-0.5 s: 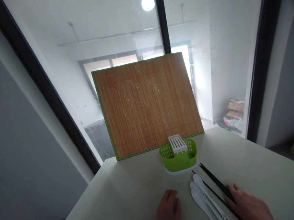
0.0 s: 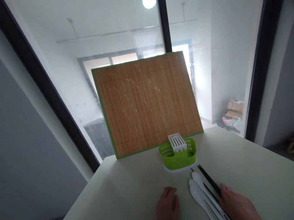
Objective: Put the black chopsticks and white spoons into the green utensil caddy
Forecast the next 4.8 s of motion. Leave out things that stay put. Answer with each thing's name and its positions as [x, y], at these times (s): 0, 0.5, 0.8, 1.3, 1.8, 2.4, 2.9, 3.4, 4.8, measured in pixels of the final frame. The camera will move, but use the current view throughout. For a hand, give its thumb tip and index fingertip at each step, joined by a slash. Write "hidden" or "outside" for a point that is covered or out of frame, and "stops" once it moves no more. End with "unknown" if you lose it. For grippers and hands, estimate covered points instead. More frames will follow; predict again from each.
pair of black chopsticks: [219, 191] [220, 192] [219, 192] [218, 192] [220, 191] [189, 180] [181, 188] [178, 189] [164, 140]
left hand: [174, 197]/[177, 190] [174, 197]/[176, 191] [173, 197]/[176, 191] [173, 197]/[176, 191] [173, 197]/[176, 191] [183, 198]/[182, 187] [182, 201]/[184, 199] [178, 195]/[179, 192] [164, 139]/[162, 139]
right hand: [226, 196]/[222, 195] [223, 194]/[222, 196] [226, 195]/[225, 196] [227, 196]/[227, 199] [229, 197]/[225, 196] [191, 186]/[187, 184] [180, 185]/[176, 183] [176, 182]/[177, 188] [214, 165]/[211, 161]

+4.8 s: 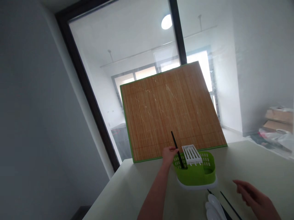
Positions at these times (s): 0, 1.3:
pair of black chopsticks: [177, 150] [182, 155]
left hand: [177, 149]/[176, 149] [167, 180]/[167, 176]
right hand: [239, 189]/[235, 184] outside/[242, 213]

